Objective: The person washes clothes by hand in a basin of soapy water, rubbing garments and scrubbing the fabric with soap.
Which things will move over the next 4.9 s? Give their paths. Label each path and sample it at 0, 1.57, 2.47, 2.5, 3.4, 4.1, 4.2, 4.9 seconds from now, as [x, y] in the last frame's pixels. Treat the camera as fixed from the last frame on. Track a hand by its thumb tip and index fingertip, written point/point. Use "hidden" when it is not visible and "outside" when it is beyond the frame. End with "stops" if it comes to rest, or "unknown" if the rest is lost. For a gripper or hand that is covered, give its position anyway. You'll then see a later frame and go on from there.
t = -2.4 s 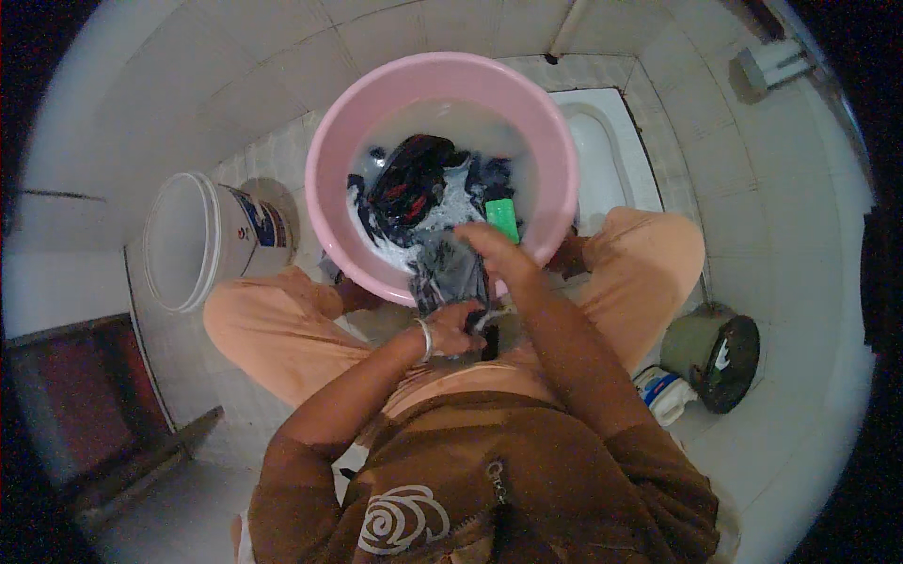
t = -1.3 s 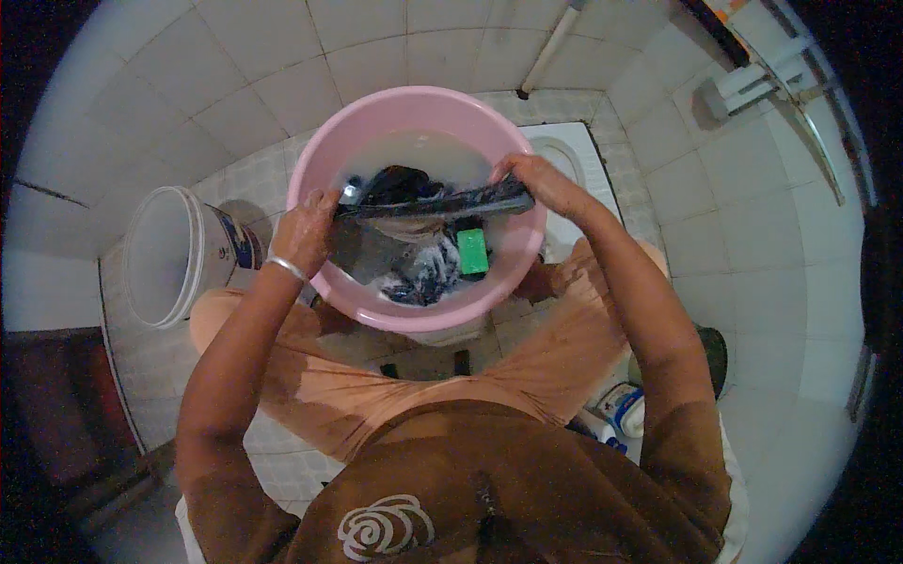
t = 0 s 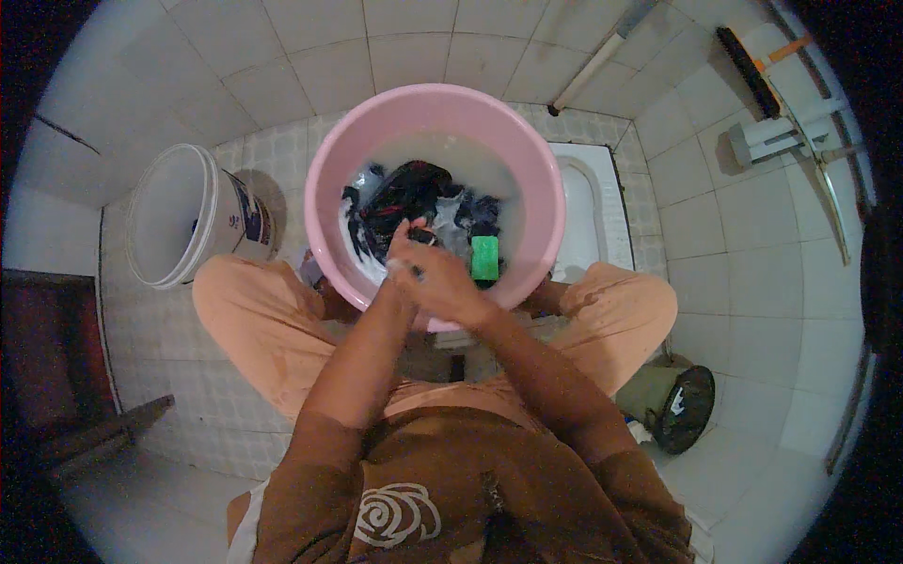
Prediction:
small gray garment: [419, 250] [432, 251] [418, 261] [410, 256] [449, 167] [420, 156] [424, 154] [412, 159]
left hand: [408, 233]/[417, 221] [431, 229]/[455, 232] [419, 243]/[424, 238] [421, 242]/[429, 237] [419, 146]/[415, 148] [406, 146]/[423, 151] [416, 150]/[435, 158] [415, 142]/[431, 153]
right hand: [418, 258]/[410, 247] [423, 247]/[433, 242] [401, 284]/[402, 273] [407, 271]/[410, 263] [487, 153]/[491, 150] [400, 168]/[405, 165] [415, 160]/[421, 161] [415, 168]/[419, 167]

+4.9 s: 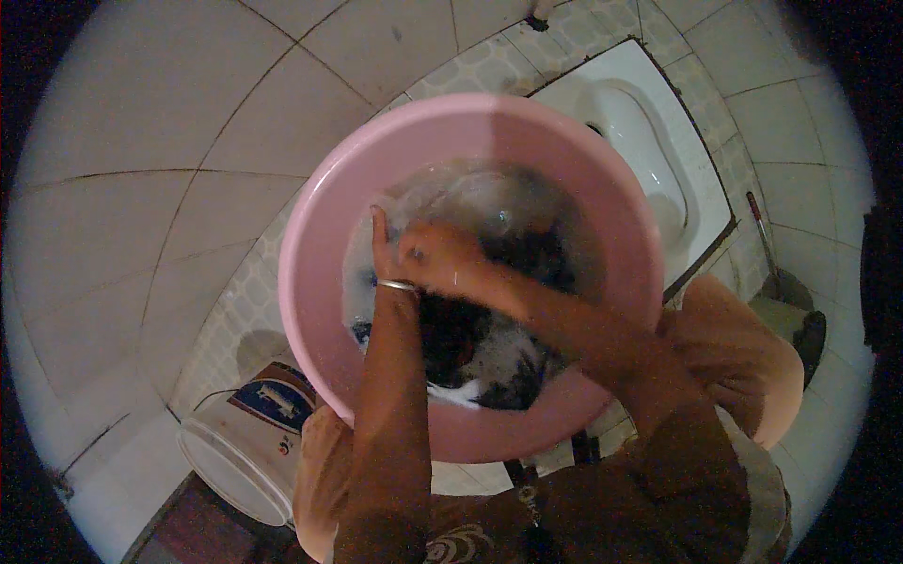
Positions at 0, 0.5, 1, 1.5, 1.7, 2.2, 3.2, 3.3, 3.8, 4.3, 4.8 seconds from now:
small gray garment: [401, 240] [428, 238] [416, 216] [427, 236] [408, 225] [409, 221] [396, 262] [388, 259] [459, 219] [447, 221] [484, 190]
left hand: [387, 208]/[418, 204] [399, 216]/[424, 207] [381, 212]/[410, 200] [386, 215]/[411, 205] [392, 221]/[389, 215] [394, 216]/[421, 200] [378, 231]/[403, 219] [390, 242]/[390, 228] [421, 215]/[433, 211] [418, 210]/[436, 203] [464, 203]/[462, 207]
right hand: [412, 257]/[417, 246] [424, 193]/[435, 189] [411, 276]/[414, 257] [405, 192]/[412, 185] [446, 191]/[448, 182] [390, 282]/[397, 273] [389, 297]/[399, 279] [390, 274]/[403, 258] [471, 221]/[471, 198] [448, 211]/[456, 195] [482, 204]/[473, 169]

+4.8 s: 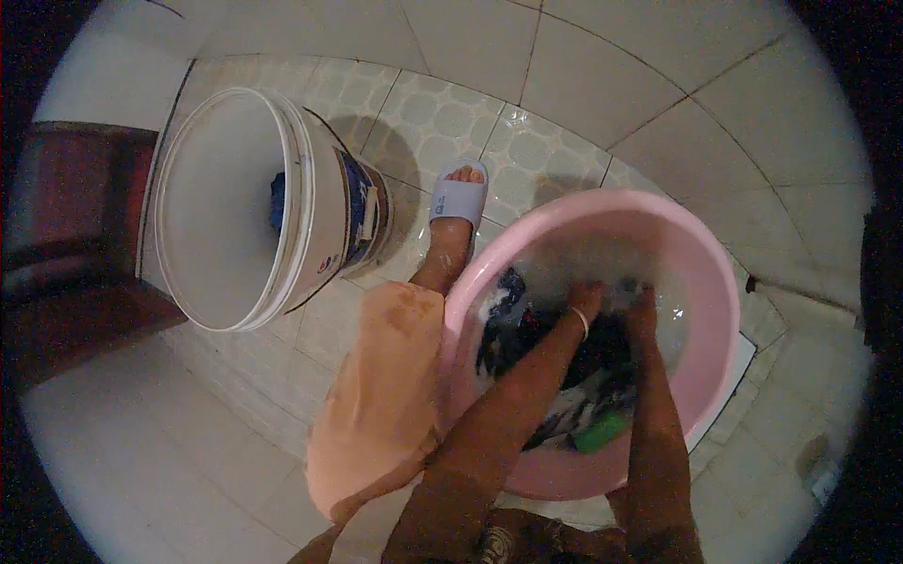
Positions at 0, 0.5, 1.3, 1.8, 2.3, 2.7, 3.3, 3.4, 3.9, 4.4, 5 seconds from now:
small gray garment: [619, 293] [600, 320] [587, 283] [627, 298] [584, 299] [610, 311] [599, 314] [588, 305] [604, 270] [609, 279] [618, 295]
left hand: [598, 280]/[584, 275] [593, 314]/[588, 310] [577, 264]/[597, 268] [612, 277]/[619, 283] [583, 260]/[610, 268] [622, 293]/[632, 285] [596, 254]/[612, 260] [582, 250]/[602, 254] [580, 241]/[593, 242] [621, 289]/[621, 285] [605, 266]/[591, 261]
right hand: [617, 301]/[635, 279] [599, 332]/[622, 301] [595, 300]/[601, 290] [653, 271]/[660, 274] [604, 305]/[609, 292] [619, 263]/[623, 259] [607, 313]/[608, 310] [562, 337]/[567, 331] [630, 268]/[633, 265] [601, 290]/[606, 288] [627, 295]/[637, 284]

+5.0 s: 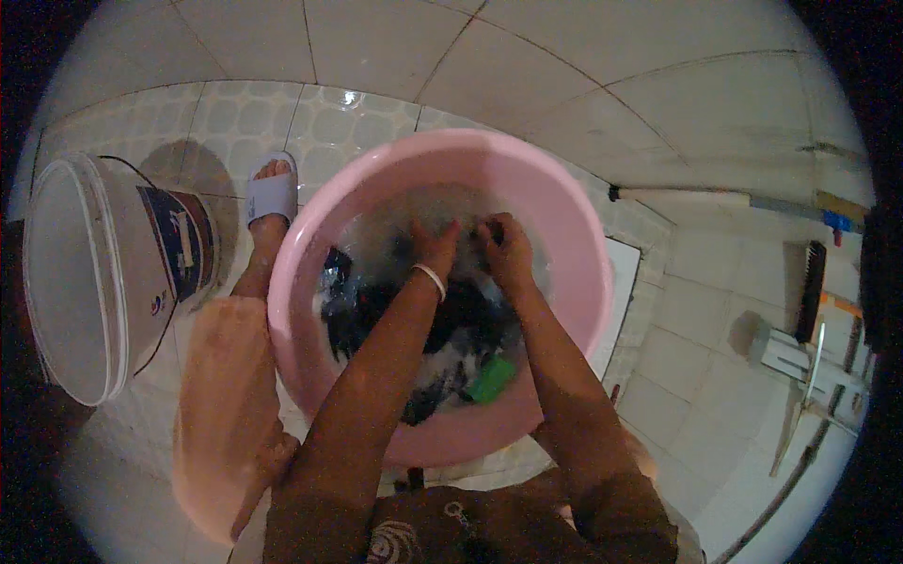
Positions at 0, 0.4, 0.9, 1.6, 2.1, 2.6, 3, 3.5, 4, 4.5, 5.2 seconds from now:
small gray garment: [473, 243] [491, 302] [477, 372] [453, 391] [447, 387] [407, 345] [102, 229] [106, 294] [106, 294] hidden hidden
black shorts with red stripes: [444, 313] [444, 313] [444, 313] [444, 313] [444, 313] [444, 313] [444, 313] [444, 313] [444, 313] [425, 306] [432, 370]
left hand: [451, 217]/[438, 216] [468, 287]/[489, 291] [484, 403]/[499, 403] [477, 425]/[473, 421] [466, 432]/[457, 433] [422, 403]/[411, 385] [114, 398]/[151, 379] [164, 492]/[164, 475] [253, 329]/[263, 326] [279, 305]/[288, 304] [127, 356]/[133, 346]
right hand: [480, 240]/[488, 227] [507, 311]/[517, 289] [537, 373]/[493, 362] [442, 384]/[435, 359] [451, 383]/[440, 373] [444, 338]/[431, 332] [442, 375]/[438, 368] [424, 409]/[414, 400] [431, 412]/[429, 405] [416, 337]/[439, 320] [389, 409]/[383, 386]

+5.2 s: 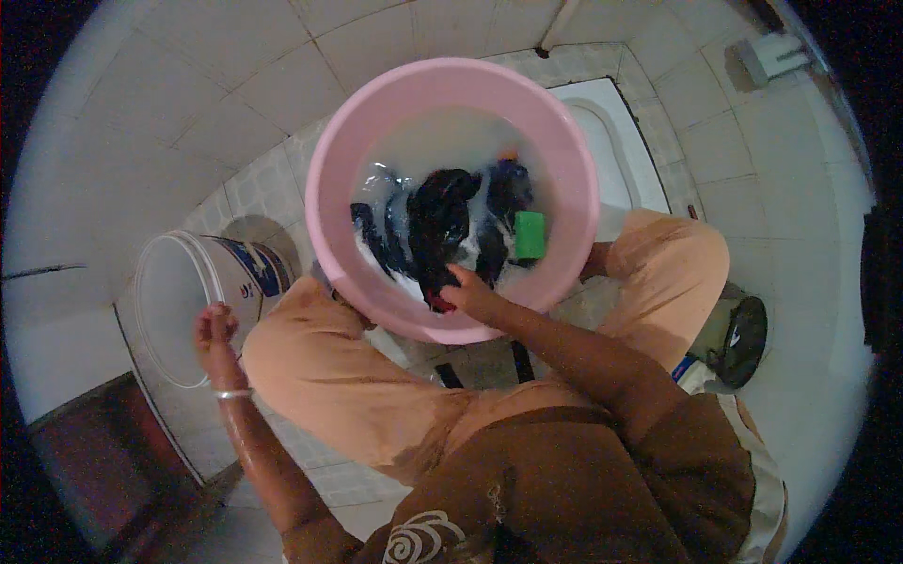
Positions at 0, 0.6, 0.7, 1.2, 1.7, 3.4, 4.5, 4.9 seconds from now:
black shorts with red stripes: [440, 233] [468, 251] [483, 253] [495, 265] [498, 281] [495, 346] [446, 335] [446, 268]
left hand: [224, 315]/[228, 311] [430, 258]/[431, 264] [444, 258]/[447, 263] [506, 345]/[500, 332] [456, 263]/[451, 260] [497, 411]/[490, 388] [385, 350]/[379, 331] [269, 272]/[269, 261]
right hand: [439, 292]/[433, 282] [449, 354]/[444, 331] [463, 326]/[464, 313] [483, 240]/[486, 237] [448, 296]/[451, 287] [463, 265]/[459, 270] [490, 283]/[476, 263] [565, 123]/[560, 115]

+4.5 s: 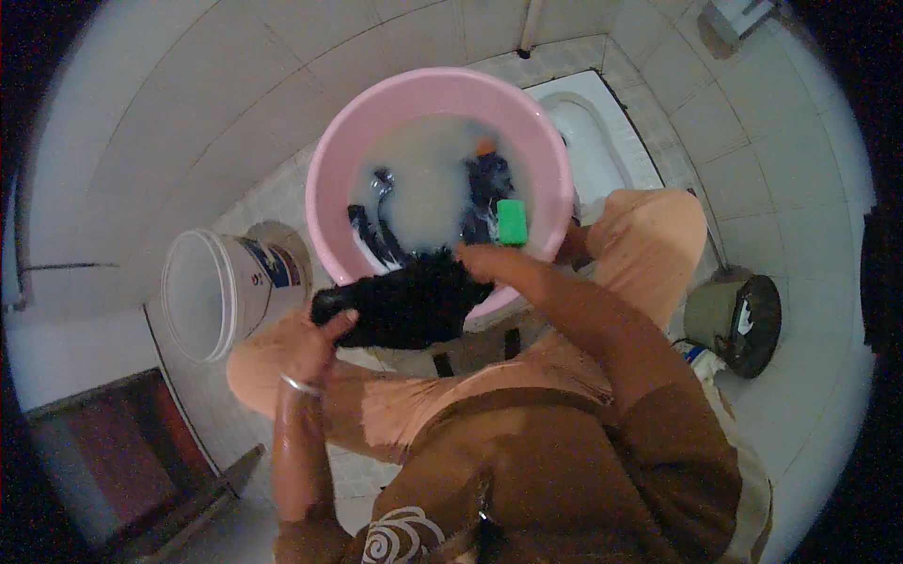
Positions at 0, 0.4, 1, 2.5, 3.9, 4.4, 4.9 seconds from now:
black shorts with red stripes: [405, 302] [396, 229] [366, 128] [340, 76] [419, 247] [415, 245] [412, 243]
green soap bar: [511, 220] [511, 220] [511, 220] [511, 220] hidden [481, 238] [483, 231]
left hand: [352, 316]/[350, 300] [265, 254]/[264, 244] [245, 146]/[260, 131] [129, 204]/[143, 170] [354, 298]/[355, 297] [360, 294]/[357, 294] [359, 274]/[381, 268]
right hand: [473, 270]/[460, 251] [510, 103]/[507, 98] [473, 114]/[463, 86] outside [499, 232]/[519, 200] [476, 249]/[484, 227] [483, 215]/[484, 217]

